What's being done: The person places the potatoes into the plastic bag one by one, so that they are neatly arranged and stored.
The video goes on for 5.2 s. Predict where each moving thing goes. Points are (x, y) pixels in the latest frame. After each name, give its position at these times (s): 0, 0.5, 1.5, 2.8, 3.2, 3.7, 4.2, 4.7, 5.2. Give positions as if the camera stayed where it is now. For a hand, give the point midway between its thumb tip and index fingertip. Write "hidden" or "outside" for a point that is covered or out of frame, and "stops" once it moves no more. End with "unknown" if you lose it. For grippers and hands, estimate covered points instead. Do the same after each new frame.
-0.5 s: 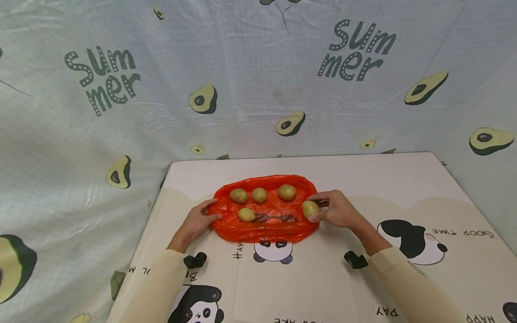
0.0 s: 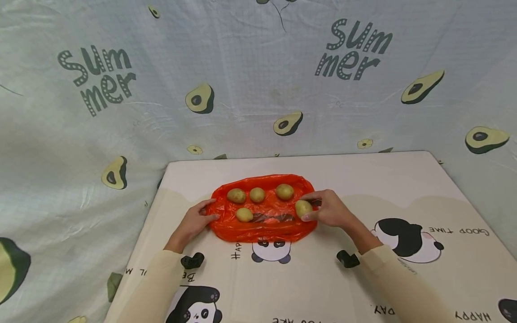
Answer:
yellow potato: (304, 209) (297, 209) (284, 210) (275, 212) stops
right hand: (297, 209) (290, 208) (278, 210) (267, 211) stops

